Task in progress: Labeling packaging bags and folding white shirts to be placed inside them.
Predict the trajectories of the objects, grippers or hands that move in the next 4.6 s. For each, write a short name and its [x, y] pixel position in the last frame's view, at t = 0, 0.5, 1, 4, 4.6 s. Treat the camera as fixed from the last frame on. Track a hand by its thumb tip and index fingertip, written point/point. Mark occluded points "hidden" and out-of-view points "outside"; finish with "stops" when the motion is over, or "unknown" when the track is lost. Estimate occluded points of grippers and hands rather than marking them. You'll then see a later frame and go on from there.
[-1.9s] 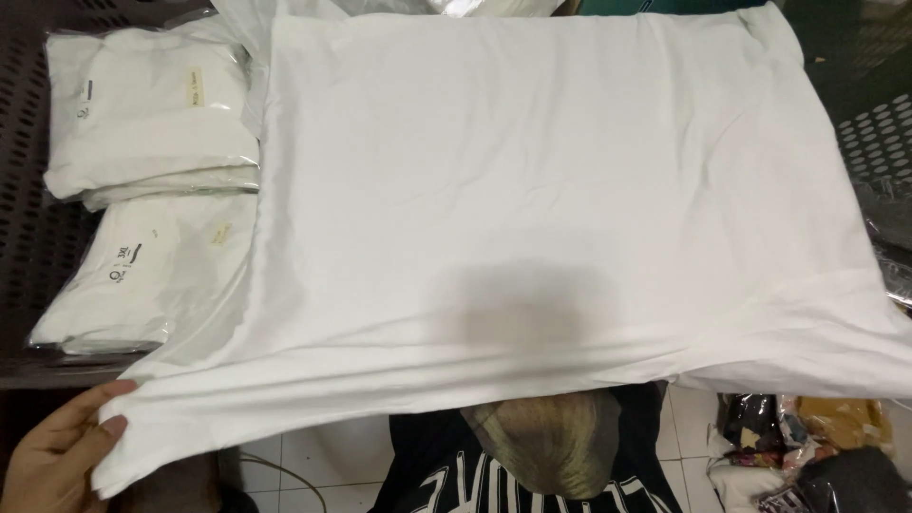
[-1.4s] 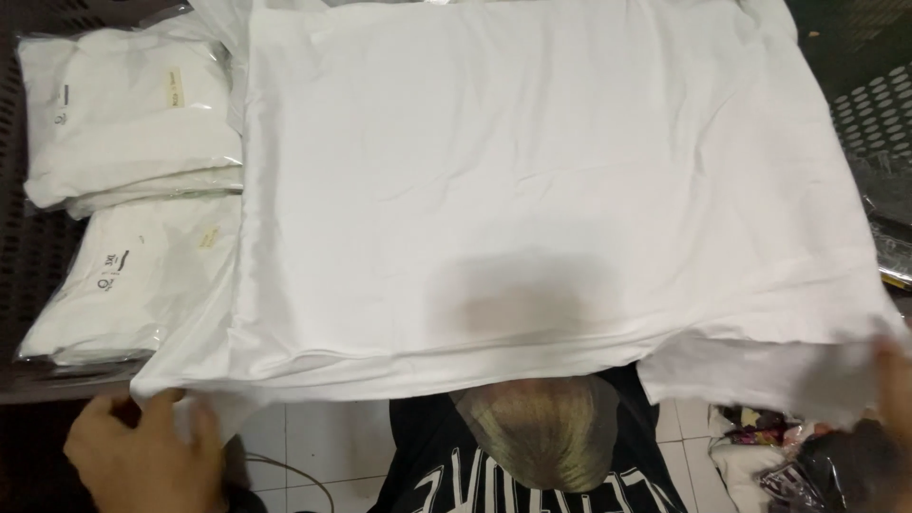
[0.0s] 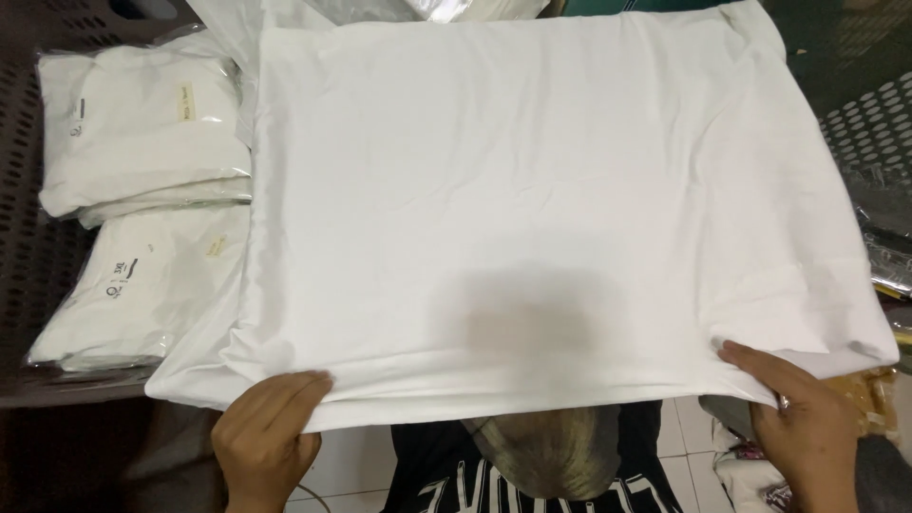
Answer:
white T-shirt: [534, 221] [533, 200] [513, 133] [474, 213] [483, 195]
left hand: [273, 414]/[326, 381] [240, 349]/[265, 311] [148, 165]/[183, 141] [171, 202]/[128, 174] [696, 136]/[737, 119]
right hand: [773, 406]/[727, 348] [820, 328]/[824, 298] [790, 52]/[791, 43] [799, 180]/[825, 137] [726, 94]/[725, 59]

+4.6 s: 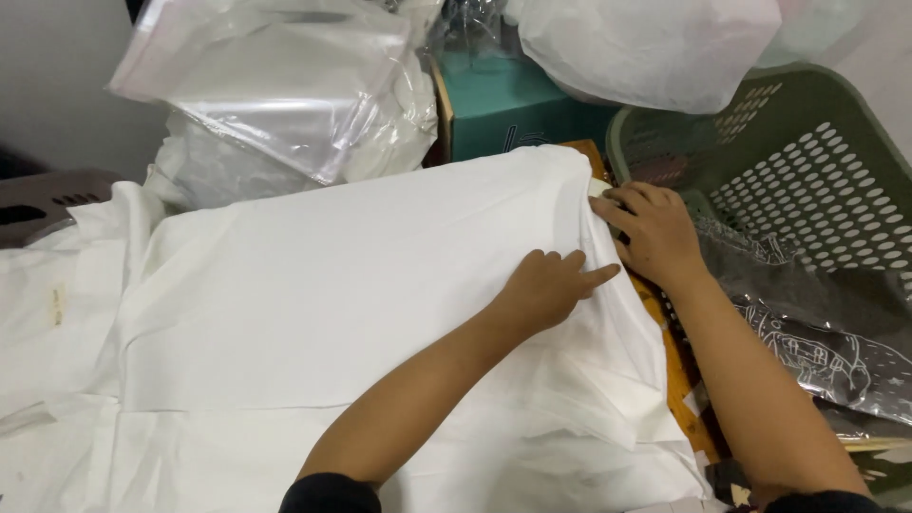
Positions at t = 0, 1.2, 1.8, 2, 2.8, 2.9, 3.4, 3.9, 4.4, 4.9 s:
white T-shirt: [392, 349] [352, 333] [348, 324] [344, 315] [342, 315] stops
masking tape roll with pens: [600, 190] [542, 114] [499, 76] stops
yellow sheet of sticker labels: hidden [584, 226] [584, 226] [584, 226] [695, 165] [701, 146] [501, 151] [486, 133] [493, 141] [486, 132]
left hand: [575, 291]/[611, 269] [546, 252]/[543, 250] [537, 250]/[540, 241] [511, 250]/[519, 227] [500, 241]/[502, 227] [521, 248]/[529, 235] [529, 254]/[534, 244] stops
right hand: [601, 235]/[592, 205] [546, 139]/[559, 118] [498, 93]/[503, 49] [583, 153]/[584, 154] [750, 121]/[756, 118] [762, 127]/[772, 136] [523, 151]/[526, 143] [514, 134]/[522, 124] [528, 149]/[532, 141] [508, 147]/[519, 135]

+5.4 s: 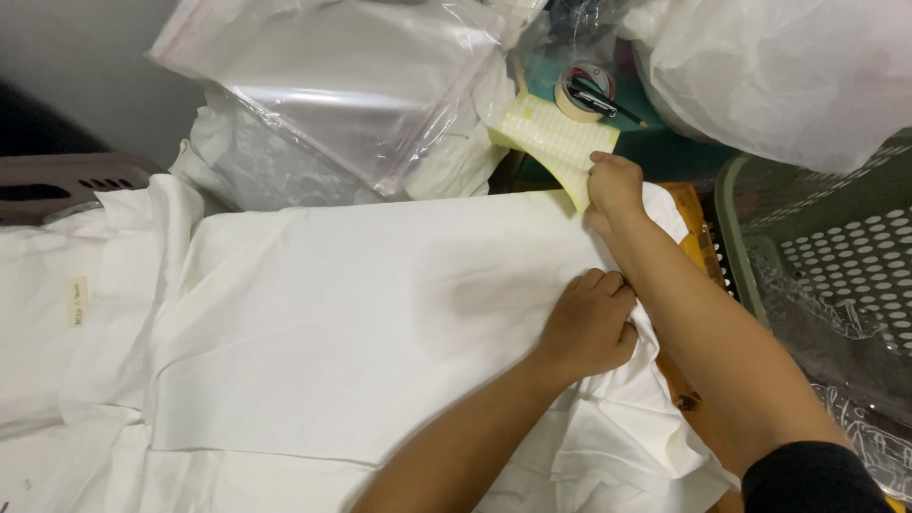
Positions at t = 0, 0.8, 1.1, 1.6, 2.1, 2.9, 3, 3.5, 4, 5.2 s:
white T-shirt: [392, 359] [390, 365] [392, 364] [409, 380] [426, 460] outside outside [451, 497] [474, 485] [469, 450]
yellow sheet of sticker labels: [557, 143] [571, 129] [564, 135] stops
left hand: [623, 325]/[624, 317] [624, 327]/[630, 314] [623, 325]/[630, 313] [659, 365]/[687, 310] [528, 457]/[526, 398] outside outside outside/[328, 485] outside outside
right hand: [593, 179]/[589, 156] [622, 147]/[624, 114] [603, 126]/[613, 116] [655, 253]/[649, 213] [653, 430]/[641, 375] outside outside outside [746, 455]/[769, 470] outside

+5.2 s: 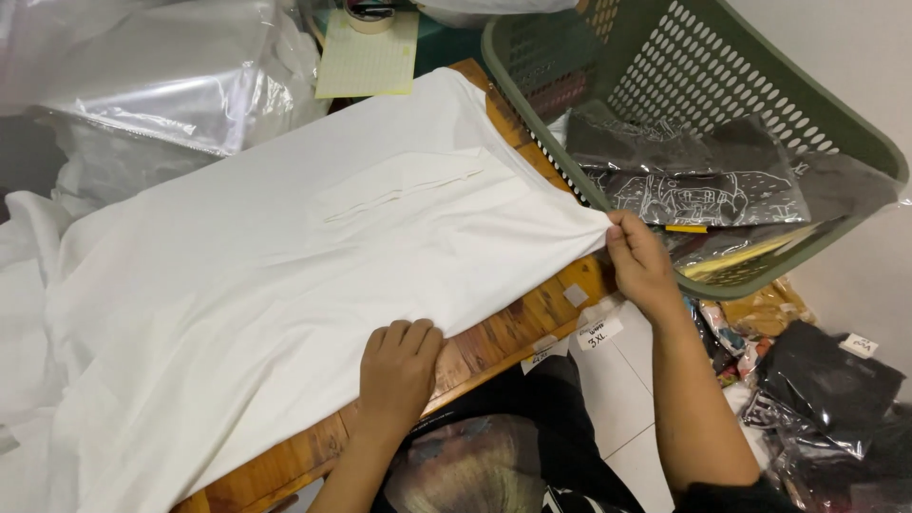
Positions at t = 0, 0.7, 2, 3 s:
white T-shirt: [306, 271] [307, 268] [301, 266] [318, 244]
left hand: [432, 337]/[434, 339] [225, 303]/[189, 282] [238, 438]/[260, 379] outside
right hand: [608, 226]/[595, 232] [479, 196]/[490, 150] [574, 211]/[580, 178] [518, 253]/[504, 213]

